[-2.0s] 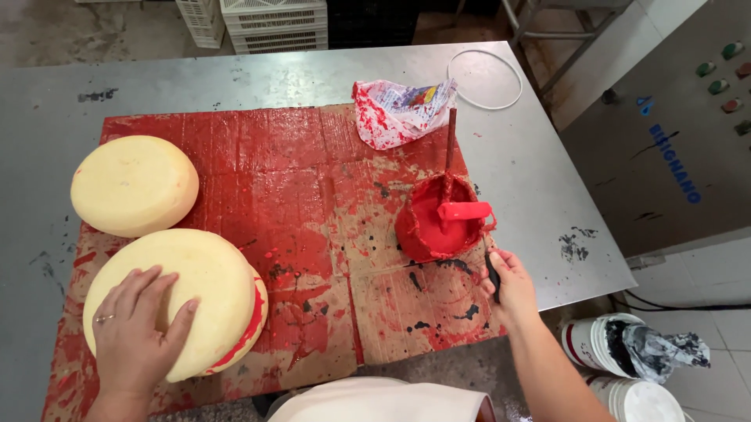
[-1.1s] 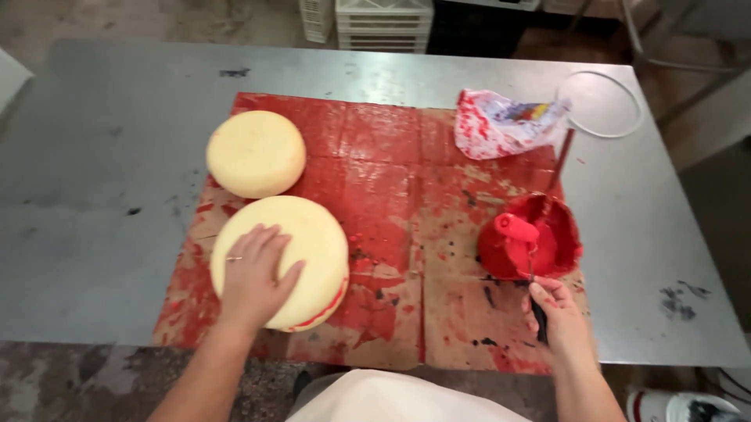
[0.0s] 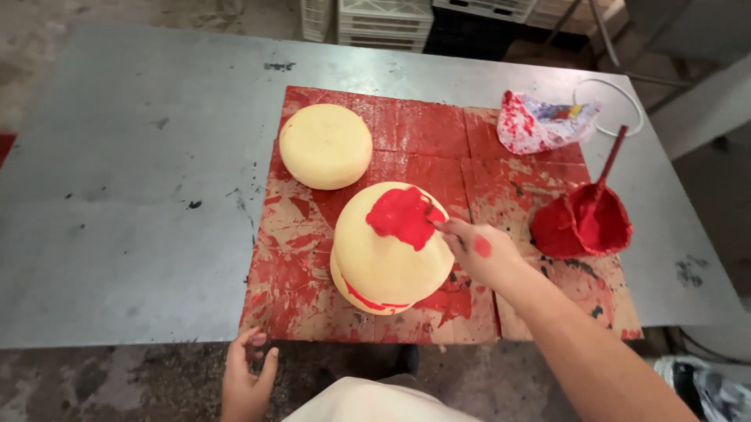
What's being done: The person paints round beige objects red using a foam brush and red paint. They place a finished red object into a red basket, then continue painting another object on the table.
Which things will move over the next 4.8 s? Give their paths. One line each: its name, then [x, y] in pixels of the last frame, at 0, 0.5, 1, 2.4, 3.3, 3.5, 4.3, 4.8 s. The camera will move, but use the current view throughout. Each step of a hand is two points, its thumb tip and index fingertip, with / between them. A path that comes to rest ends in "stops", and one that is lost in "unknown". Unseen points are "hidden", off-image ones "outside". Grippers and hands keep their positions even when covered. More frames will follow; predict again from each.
small foam paint roller with black handle: [413, 219] [419, 207] [459, 244] [443, 248] [437, 221] [449, 231] [452, 263] [439, 273]
left hand: [271, 348]/[257, 329] [273, 322]/[258, 301] [309, 311]/[293, 288] [387, 238]/[354, 217] [371, 244]/[339, 223] [378, 242]/[348, 222] [387, 262]/[355, 247] [387, 261]/[353, 245]
right hand: [447, 235]/[438, 226] [461, 229]/[449, 211] [507, 274]/[492, 267] [472, 283]/[461, 279] [466, 263]/[457, 253] [476, 274]/[468, 261] [481, 303]/[465, 298] [472, 315]/[459, 305]

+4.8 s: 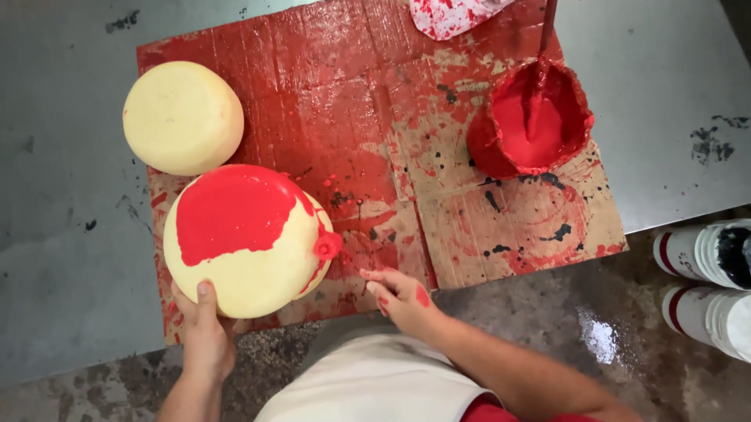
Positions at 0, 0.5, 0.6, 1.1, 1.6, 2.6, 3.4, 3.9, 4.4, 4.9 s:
small foam paint roller with black handle: [329, 245] [323, 240] [323, 232] [318, 227] [311, 238] [316, 184] [340, 241] [331, 200] [310, 193] [290, 188]
left hand: [201, 280]/[180, 261] [199, 283]/[175, 268] [201, 281]/[176, 267] [211, 287]/[185, 281] [211, 290]/[182, 284] [210, 291]/[182, 281] [195, 282]/[194, 257] [210, 291]/[200, 273] stops
right hand: [373, 286]/[361, 274] [373, 281]/[361, 266] [370, 272]/[363, 251] [387, 273]/[367, 239] [387, 275]/[361, 245] [353, 230]/[347, 223] [380, 278]/[371, 274] [365, 244]/[358, 238] [352, 238]/[348, 221] [382, 229]/[339, 197]

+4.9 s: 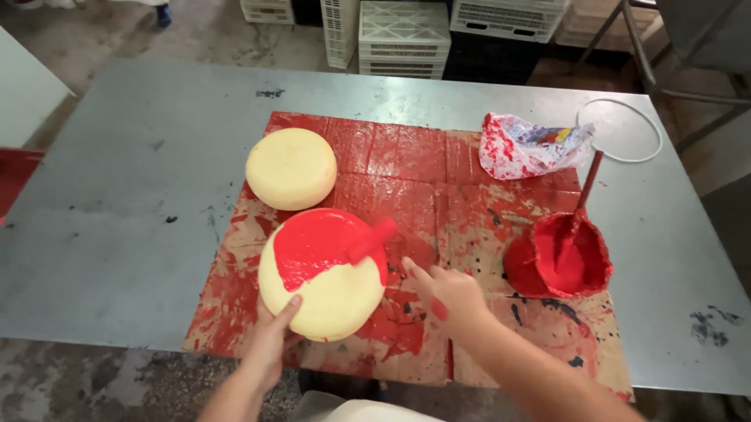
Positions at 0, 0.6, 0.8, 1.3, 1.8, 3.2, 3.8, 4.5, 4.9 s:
small foam paint roller with black handle: [372, 241] [322, 228] [363, 275] [384, 271] [352, 246] [328, 241] [374, 254] [299, 232] [378, 274]
left hand: [298, 296]/[279, 282] [296, 299]/[275, 281] [299, 301]/[275, 280] [275, 286]/[267, 276] [281, 295]/[264, 269] [273, 293]/[262, 274] [286, 308]/[260, 298] [289, 311]/[264, 295] [272, 297]/[276, 290]
right hand: [434, 300]/[409, 261] [378, 266]/[350, 234] [446, 327]/[406, 287] [444, 294]/[435, 274] [408, 297]/[385, 246] [390, 272]/[371, 241] [433, 287]/[427, 286] [362, 259]/[336, 236] [438, 311]/[416, 297]

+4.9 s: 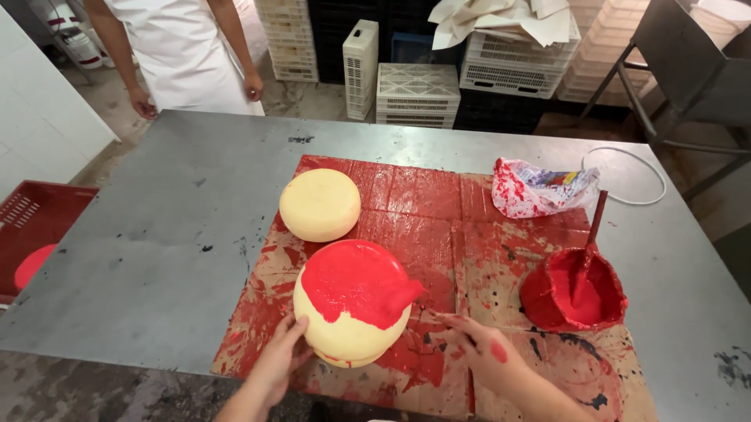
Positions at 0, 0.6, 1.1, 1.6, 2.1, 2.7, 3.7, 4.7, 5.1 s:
small foam paint roller with black handle: [401, 297] [413, 305] [413, 287] [404, 269] [406, 272] [407, 266] [415, 293] [396, 296] [366, 292]
left hand: [305, 315]/[306, 311] [310, 313]/[307, 299] [312, 329]/[307, 311] [316, 326]/[314, 311] [314, 326]/[317, 314] [312, 335]/[309, 318] [339, 351]/[330, 341] [352, 350]/[343, 339] [353, 351]/[343, 344]
right hand: [459, 333]/[438, 320] [450, 357]/[440, 333] [443, 336]/[436, 316] [421, 314]/[411, 306] [434, 315]/[423, 303] [430, 309]/[421, 300] [441, 342]/[436, 317] [487, 353]/[432, 311] [447, 358]/[395, 303]

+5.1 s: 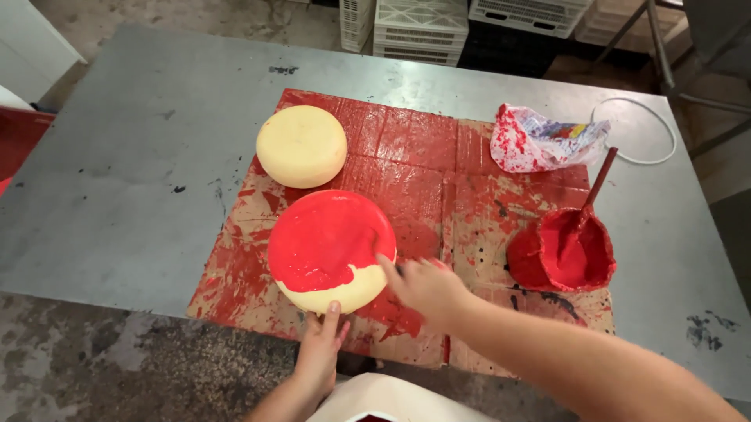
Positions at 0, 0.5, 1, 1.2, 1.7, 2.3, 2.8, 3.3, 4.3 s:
small foam paint roller with black handle: [350, 244] [415, 260] [404, 251] [396, 279] [402, 275] [392, 273] [385, 263] [399, 273] [374, 256]
left hand: [333, 303]/[324, 294] [335, 305]/[327, 294] [313, 307]/[311, 293] [316, 302]/[314, 290] [324, 296]/[315, 281] [320, 295]/[310, 281] [316, 301]/[310, 284] stops
right hand: [430, 313]/[379, 257] [459, 299]/[461, 299] [412, 290]/[409, 314] [407, 316]/[409, 340] [404, 314]/[406, 340] [413, 305]/[419, 330] [416, 299]/[421, 306] [451, 311]/[437, 291] [431, 300]/[404, 267]

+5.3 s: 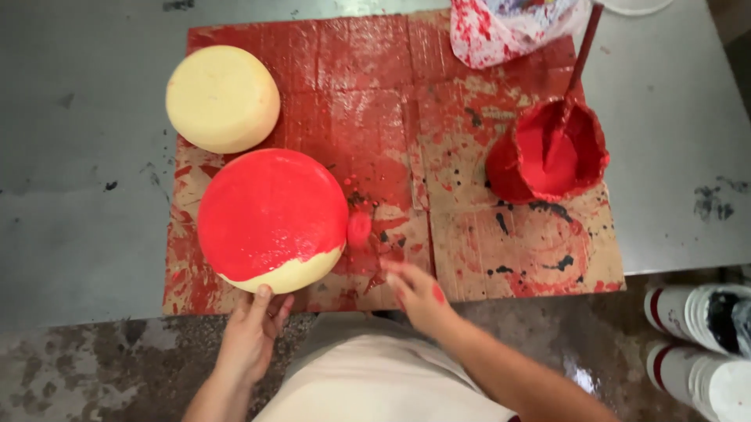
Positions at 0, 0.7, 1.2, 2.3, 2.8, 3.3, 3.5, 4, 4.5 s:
small foam paint roller with black handle: [359, 229] [356, 200] [344, 235] [330, 230] [321, 223] [278, 223] [245, 198] [329, 204] [305, 235]
left hand: [265, 287]/[261, 264] [277, 284]/[274, 265] [297, 271]/[308, 257] [232, 304]/[237, 291] [199, 267]/[198, 258] [180, 264]/[185, 255] [175, 266]/[181, 256] [168, 262]/[172, 254] [177, 263]/[182, 255]
right hand: [391, 277]/[382, 264] [378, 251]/[368, 244] [386, 270]/[376, 255] [382, 278]/[372, 252] [368, 285]/[358, 253] [322, 268]/[301, 240] [305, 262]/[287, 212] [349, 269]/[358, 241] [327, 310]/[331, 274]

